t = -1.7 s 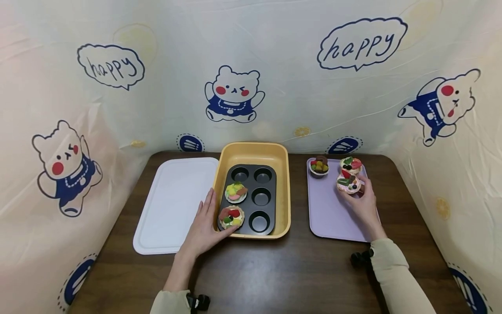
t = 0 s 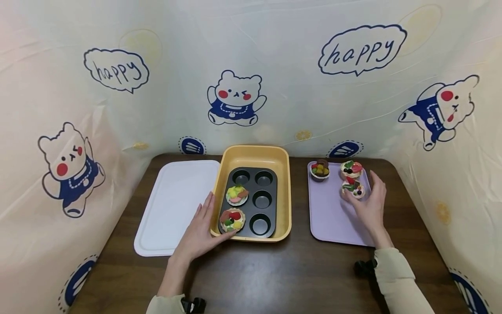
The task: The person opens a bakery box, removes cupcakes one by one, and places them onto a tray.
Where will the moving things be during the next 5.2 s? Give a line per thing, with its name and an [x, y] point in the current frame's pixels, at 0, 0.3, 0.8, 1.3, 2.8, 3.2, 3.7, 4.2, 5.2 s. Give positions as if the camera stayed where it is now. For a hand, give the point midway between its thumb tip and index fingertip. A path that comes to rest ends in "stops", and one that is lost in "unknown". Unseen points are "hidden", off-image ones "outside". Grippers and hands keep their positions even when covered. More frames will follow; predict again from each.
cupcake with yellow fruit and wafer: [237, 195] [237, 195] [237, 195] [237, 195] [238, 194] [239, 188] [241, 185] [242, 185] [260, 175]
right hand: [351, 182] [326, 175] [258, 186] [236, 192] [229, 194] [231, 189] [233, 186] [233, 186] [253, 178]

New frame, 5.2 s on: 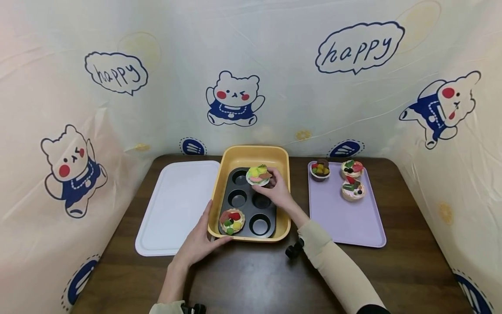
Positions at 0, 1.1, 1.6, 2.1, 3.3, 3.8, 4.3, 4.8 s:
cupcake with yellow fruit and wafer: [259, 175] [287, 176] [303, 181] [320, 186] [321, 190] stops
right hand: [252, 178] [280, 178] [296, 182] [313, 188] [315, 192] [316, 193] [319, 189] [308, 191]

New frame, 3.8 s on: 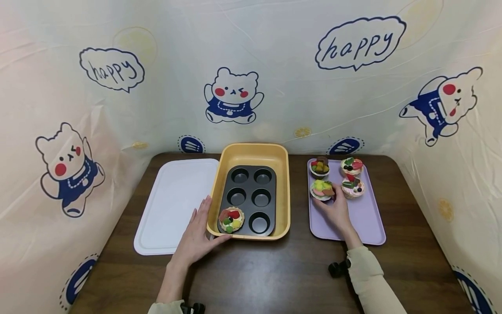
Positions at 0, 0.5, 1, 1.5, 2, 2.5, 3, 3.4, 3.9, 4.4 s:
right hand: [316, 191] [318, 187] [308, 189] [286, 196] [264, 207] [241, 214] [224, 218] [222, 220] [222, 223] [225, 219]

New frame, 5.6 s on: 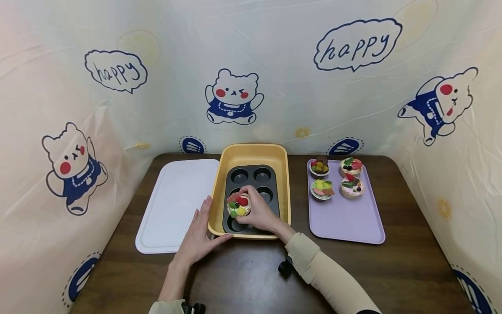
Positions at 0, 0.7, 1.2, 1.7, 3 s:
cupcake with red, yellow and green fruit: [239, 205] [252, 194] [275, 198] [309, 204] [363, 219]
right hand: [229, 206] [242, 194] [266, 196] [299, 201] [357, 218]

